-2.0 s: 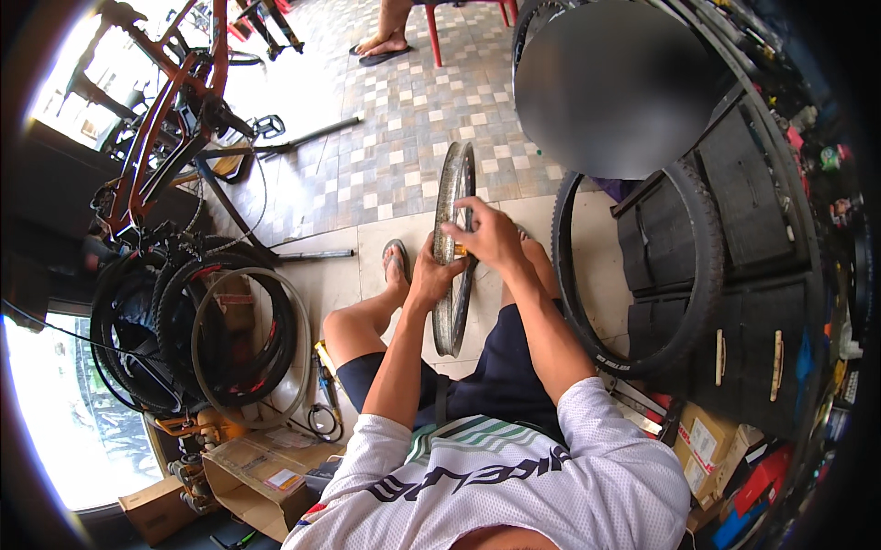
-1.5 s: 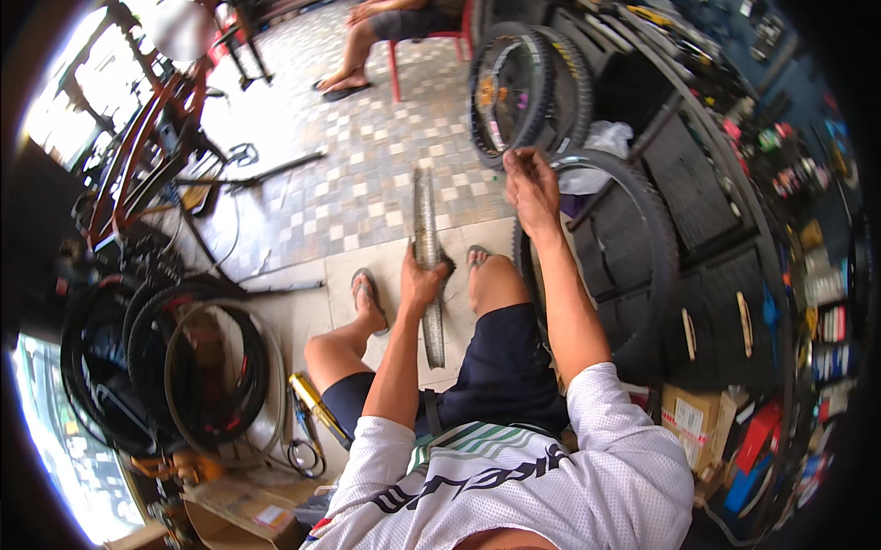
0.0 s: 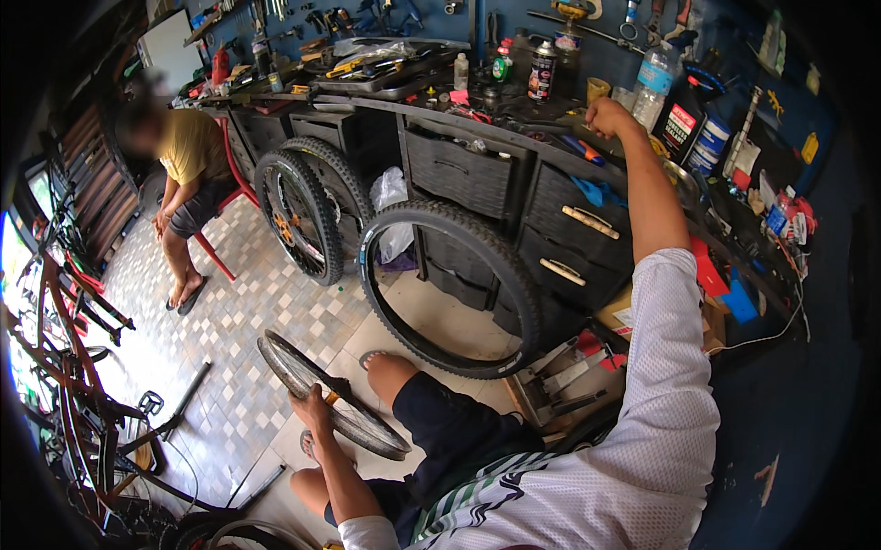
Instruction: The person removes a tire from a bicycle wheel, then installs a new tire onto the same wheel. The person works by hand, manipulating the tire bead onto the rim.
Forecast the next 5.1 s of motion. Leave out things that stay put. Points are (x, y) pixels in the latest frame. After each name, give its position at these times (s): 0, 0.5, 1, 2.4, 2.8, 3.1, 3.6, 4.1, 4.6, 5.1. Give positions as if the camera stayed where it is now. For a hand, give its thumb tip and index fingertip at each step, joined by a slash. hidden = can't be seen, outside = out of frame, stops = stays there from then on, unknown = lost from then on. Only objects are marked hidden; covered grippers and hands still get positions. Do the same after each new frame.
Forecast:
bare spoked wheel with silver rim and orange hub: (333, 396) (347, 389) (333, 399) (330, 404) (330, 400) (330, 400) (327, 403) (323, 409) (314, 393) (301, 375)
loose black knobby tire with blue label: (449, 289) (449, 289) (449, 289) (427, 313) (435, 305) (449, 298) (458, 294) (456, 292) (449, 293) (426, 291)
left hand: (314, 385)/(298, 382) (319, 387)/(303, 382) (321, 395)/(310, 396) (317, 401)/(306, 401) (320, 396)/(309, 398) (319, 395)/(308, 398) (314, 402)/(306, 403) (307, 402)/(299, 408) (288, 367)/(276, 373) (286, 350)/(278, 357)
right hand: (592, 125)/(587, 122) (609, 98)/(605, 94) (493, 165)/(513, 164) (442, 323)/(467, 286) (459, 311)/(483, 276) (491, 293)/(513, 263) (509, 288)/(531, 260) (510, 286)/(533, 259) (480, 250)/(488, 211) (377, 236)/(366, 205)

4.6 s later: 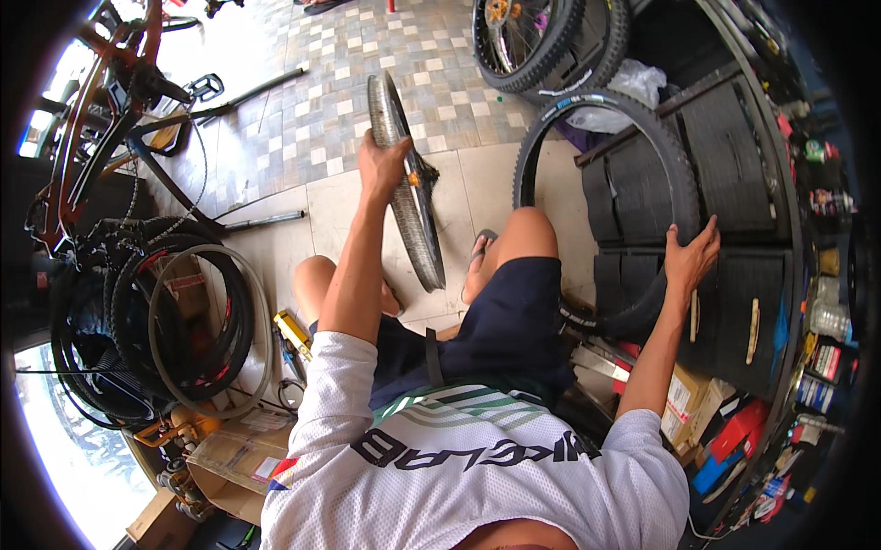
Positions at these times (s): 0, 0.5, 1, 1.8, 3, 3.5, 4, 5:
bare spoked wheel with silver rim and orange hub: (407, 180) (410, 149) (428, 145) (486, 125) (600, 178) (596, 162) stops
loose black knobby tire with blue label: (606, 212) (577, 150) (613, 156) (733, 116) (812, 347) (805, 239) (754, 120) outside
wheel with black tire and orange hub: (526, 21) (526, 21) (526, 21) (526, 21) (526, 21) (526, 21) (526, 15) (400, 6)
left hand: (410, 140)/(385, 133) (425, 122)/(404, 120) (438, 127)/(414, 123) (517, 113)/(502, 108) (653, 195)/(642, 178) (520, 77)/(496, 80) outside outside
right hand: (677, 228)/(717, 217) (619, 112)/(639, 80) (657, 187)/(683, 155) (775, 281)/(789, 246) unknown

